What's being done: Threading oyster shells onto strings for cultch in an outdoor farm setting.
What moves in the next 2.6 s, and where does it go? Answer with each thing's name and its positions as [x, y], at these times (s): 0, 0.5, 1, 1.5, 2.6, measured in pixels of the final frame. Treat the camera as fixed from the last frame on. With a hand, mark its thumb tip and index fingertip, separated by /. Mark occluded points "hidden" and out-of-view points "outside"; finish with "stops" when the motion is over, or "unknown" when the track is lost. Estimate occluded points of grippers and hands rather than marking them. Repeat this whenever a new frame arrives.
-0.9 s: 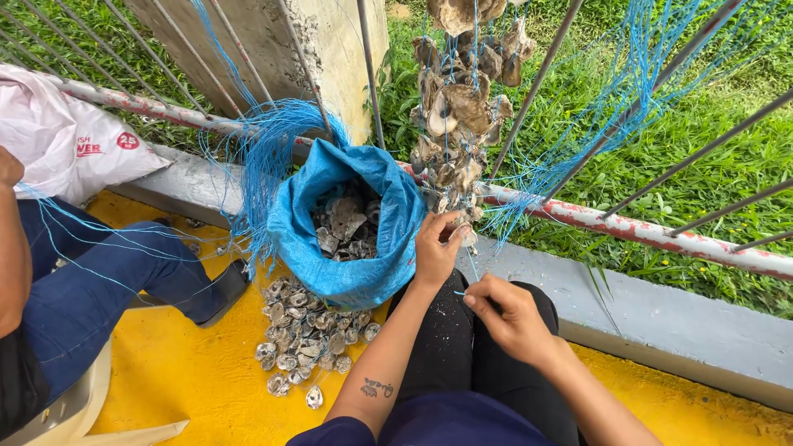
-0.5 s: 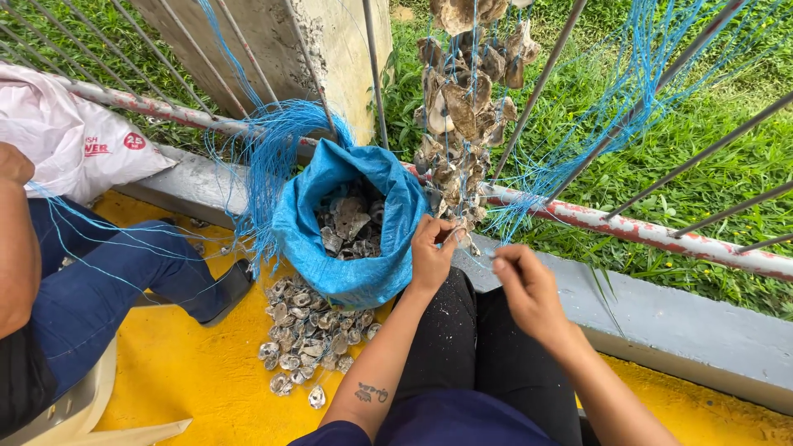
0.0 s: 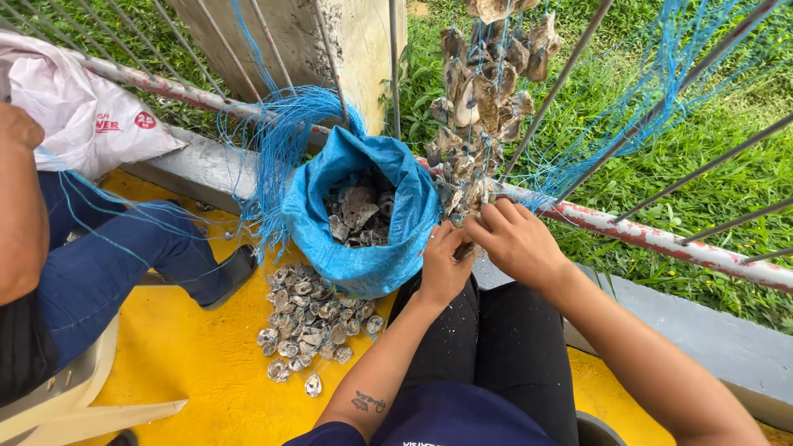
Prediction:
oyster shell: [467, 248] [472, 250] [482, 253] stops
thin blue string: hidden hidden hidden [491, 226] [474, 281]
right hand: [487, 235]/[473, 221] [489, 238]/[482, 228] [496, 240]/[486, 229] [491, 239]/[492, 226] [494, 334]/[481, 325]

